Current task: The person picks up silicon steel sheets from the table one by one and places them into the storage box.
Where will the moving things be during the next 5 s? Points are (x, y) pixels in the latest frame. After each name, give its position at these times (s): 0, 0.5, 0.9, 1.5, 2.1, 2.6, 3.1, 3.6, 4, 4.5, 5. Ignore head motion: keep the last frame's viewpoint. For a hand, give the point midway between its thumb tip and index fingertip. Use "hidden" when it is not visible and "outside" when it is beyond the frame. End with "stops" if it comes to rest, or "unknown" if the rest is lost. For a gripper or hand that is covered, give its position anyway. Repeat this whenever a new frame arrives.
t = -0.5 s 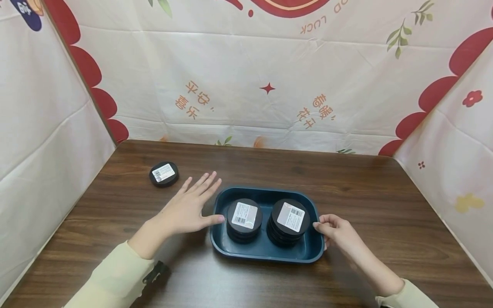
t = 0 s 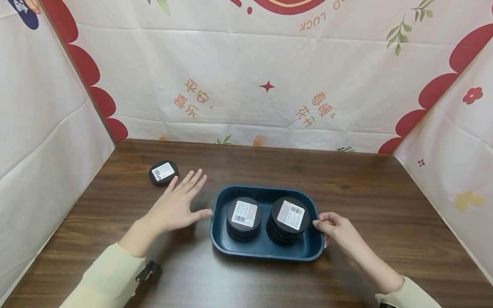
black round steel sheet with white label: (163, 172) (163, 172) (163, 172) (163, 172) (163, 172) (163, 172) (166, 171) (166, 174) (166, 178) (168, 181) (175, 182)

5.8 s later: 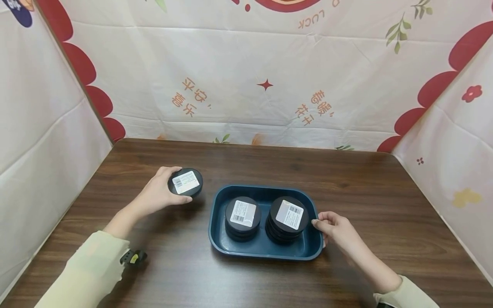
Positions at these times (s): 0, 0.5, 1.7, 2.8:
black round steel sheet with white label: (186, 182) (197, 185) (238, 206) (243, 209)
left hand: (194, 183) (206, 186) (246, 207) (251, 209)

